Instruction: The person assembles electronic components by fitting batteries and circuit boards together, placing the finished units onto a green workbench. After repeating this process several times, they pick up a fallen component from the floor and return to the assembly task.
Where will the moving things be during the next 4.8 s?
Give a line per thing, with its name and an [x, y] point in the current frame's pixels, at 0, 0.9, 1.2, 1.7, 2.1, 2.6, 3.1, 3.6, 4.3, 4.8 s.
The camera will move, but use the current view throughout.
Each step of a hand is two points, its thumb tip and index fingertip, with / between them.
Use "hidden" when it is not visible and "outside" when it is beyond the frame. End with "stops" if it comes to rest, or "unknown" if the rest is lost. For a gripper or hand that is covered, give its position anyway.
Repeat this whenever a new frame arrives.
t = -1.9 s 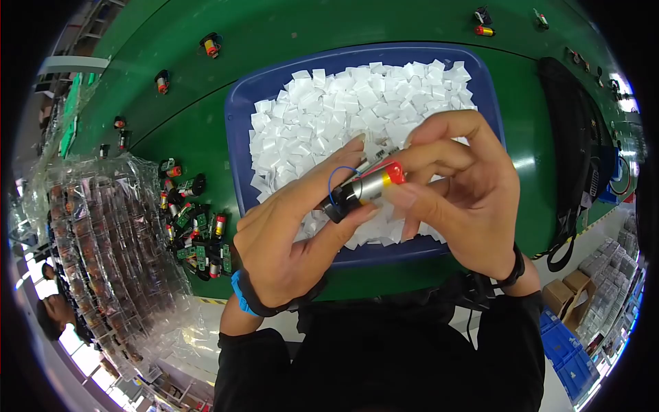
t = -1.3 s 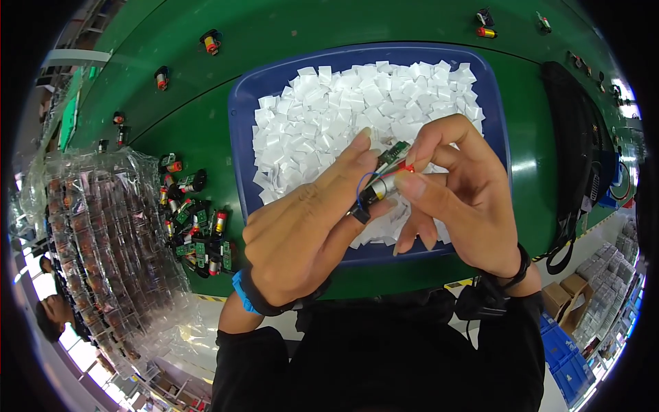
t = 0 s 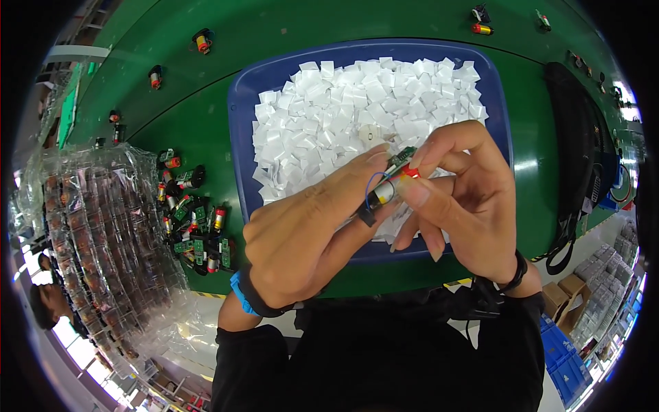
battery and circuit board assembly: [389, 185] [385, 210] [401, 195] [403, 161] [403, 166] [388, 145] [211, 42] stops
battery and circuit board assembly: hidden hidden hidden hidden hidden hidden hidden [200, 139] [396, 147] [402, 177]
left hand: [369, 204]/[372, 152] [373, 219]/[389, 192] [368, 211]/[393, 183] [369, 188]/[385, 162] [365, 177]/[374, 172] [359, 147]/[368, 155] [187, 83]/[182, 81] [203, 155]/[192, 140] [377, 183]/[377, 129] [380, 203]/[391, 140]
right hand: [410, 187]/[422, 149] [390, 241]/[407, 195] [417, 222]/[422, 163] [409, 208]/[416, 184] [400, 202]/[413, 186] [416, 194]/[408, 177] [394, 212]/[394, 186] [417, 211]/[407, 187] [414, 168]/[418, 134] [409, 196]/[424, 153]

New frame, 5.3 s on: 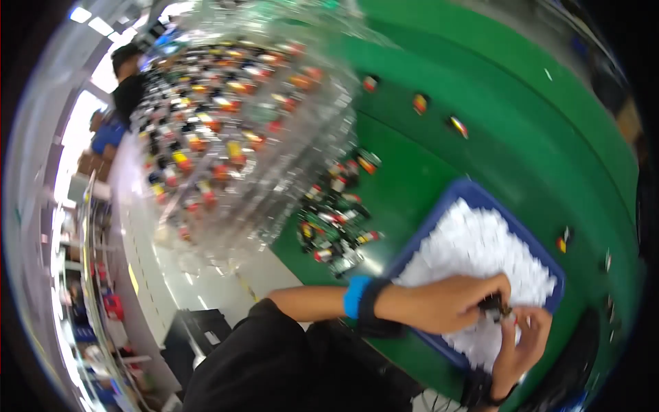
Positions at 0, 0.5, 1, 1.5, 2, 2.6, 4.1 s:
battery and circuit board assembly: [495, 306] [474, 336] [478, 336] [469, 323] [474, 325] [490, 304] [488, 308]
left hand: [483, 320]/[496, 303] [495, 296]/[488, 299] [494, 296]/[492, 295] [477, 306]/[489, 300] [479, 326]/[493, 315] [473, 315]/[490, 293] [476, 312]/[474, 310]
right hand: [500, 322]/[523, 311] [491, 324]/[501, 316] [489, 325]/[500, 315] [485, 324]/[492, 317] [490, 327]/[499, 319] [491, 325]/[508, 319] [487, 332]/[502, 319]

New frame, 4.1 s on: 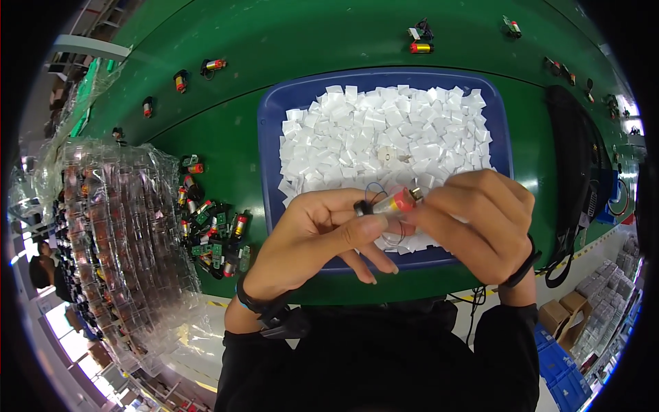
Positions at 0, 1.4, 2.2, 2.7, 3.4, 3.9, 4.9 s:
battery and circuit board assembly: [389, 203] [382, 199] [254, 63] [223, 73] stops
battery and circuit board assembly: [421, 40] [421, 40] [421, 40] [396, 39] [382, 185] [381, 173] [397, 195]
left hand: [379, 218]/[393, 206] [381, 222]/[382, 182] [283, 41]/[265, 34] [398, 23]/[389, 23] [383, 226]/[384, 180] [382, 197]/[382, 182] [374, 211]/[380, 187]
right hand: [426, 221]/[423, 202] [400, 220]/[407, 205] [409, 214]/[436, 210] [437, 178]/[446, 174] [408, 197]/[409, 184] [411, 179]/[415, 168] [411, 204]/[407, 179]

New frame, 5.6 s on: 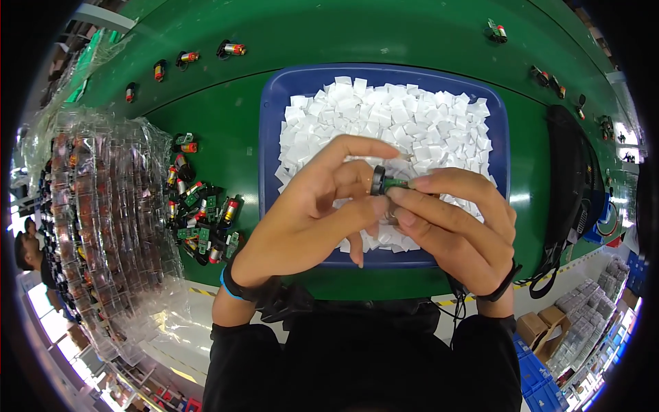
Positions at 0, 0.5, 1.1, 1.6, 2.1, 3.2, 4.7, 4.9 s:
battery and circuit board assembly: [389, 191] [376, 195] [384, 196] [415, 191] [420, 200] [280, 30] [234, 45] [234, 45]
battery and circuit board assembly: [186, 144] [186, 144] [186, 144] [186, 144] [186, 144] hidden [396, 180] [401, 179]
left hand: [378, 200]/[395, 166] [378, 201]/[397, 166] [392, 225]/[398, 186] [389, 212]/[383, 157] [381, 210]/[401, 177] [301, 26]/[289, 40] [372, 216]/[383, 194] [377, 225]/[384, 199]
right hand: [404, 224]/[406, 211] [410, 215]/[412, 206] [405, 210]/[416, 199] [401, 222]/[411, 189] [402, 223]/[396, 205] [413, 207]/[420, 162] [426, 208]/[421, 201] [434, 214]/[432, 196]

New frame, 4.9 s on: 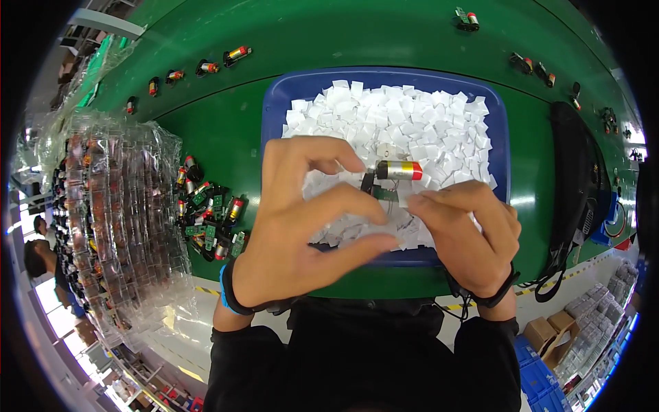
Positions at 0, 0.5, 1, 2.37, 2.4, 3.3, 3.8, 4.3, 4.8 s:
battery and circuit board assembly: [391, 178] [391, 183] [398, 181] [384, 204] [385, 205] [386, 195] [384, 199] [398, 206] [393, 202]
left hand: [370, 223]/[372, 197] [368, 215]/[374, 164] [369, 210]/[387, 164] [373, 204]/[377, 183] [372, 202]/[376, 181] [375, 218]/[392, 180] [382, 214]/[384, 164] [379, 219]/[393, 175] [386, 221]/[390, 178]
right hand: [428, 213]/[424, 194] [417, 207]/[419, 199] [415, 209]/[424, 189] [406, 214]/[409, 193] [405, 216]/[407, 195] [413, 212]/[403, 190] [403, 243]/[419, 205] [408, 221]/[415, 201] [408, 219]/[411, 209]

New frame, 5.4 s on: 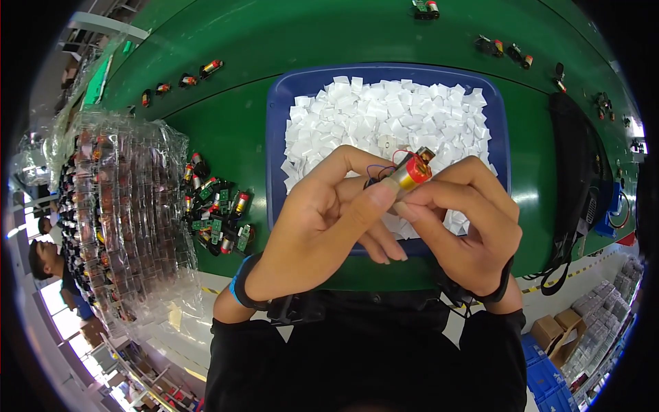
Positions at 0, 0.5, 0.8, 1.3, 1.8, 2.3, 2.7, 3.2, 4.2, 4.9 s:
battery and circuit board assembly: [405, 177] [393, 146] [260, 44] [241, 55] stops
battery and circuit board assembly: hidden hidden hidden [247, 289] [247, 289] [247, 289] [247, 289] [247, 289] [243, 303] [359, 250]
battery and circuit board assembly: [241, 204] [241, 204] [241, 204] [241, 204] [244, 200] [253, 182] stops
left hand: [383, 189]/[389, 175] [371, 142]/[379, 154] [268, 31]/[262, 55] [218, 172]/[211, 162] [240, 207]/[226, 195] [243, 246]/[225, 231] [256, 312]/[266, 319] [322, 256]/[323, 258] [314, 236]/[307, 234] [294, 328]/[292, 301]
right hand: [404, 212]/[412, 192] [413, 193]/[420, 185] [402, 202]/[409, 196] [407, 207]/[409, 199] [413, 198]/[415, 191] [435, 194]/[429, 190] [360, 303]/[357, 304] [342, 297]/[345, 295] [323, 320]/[328, 317] [324, 344]/[324, 331]

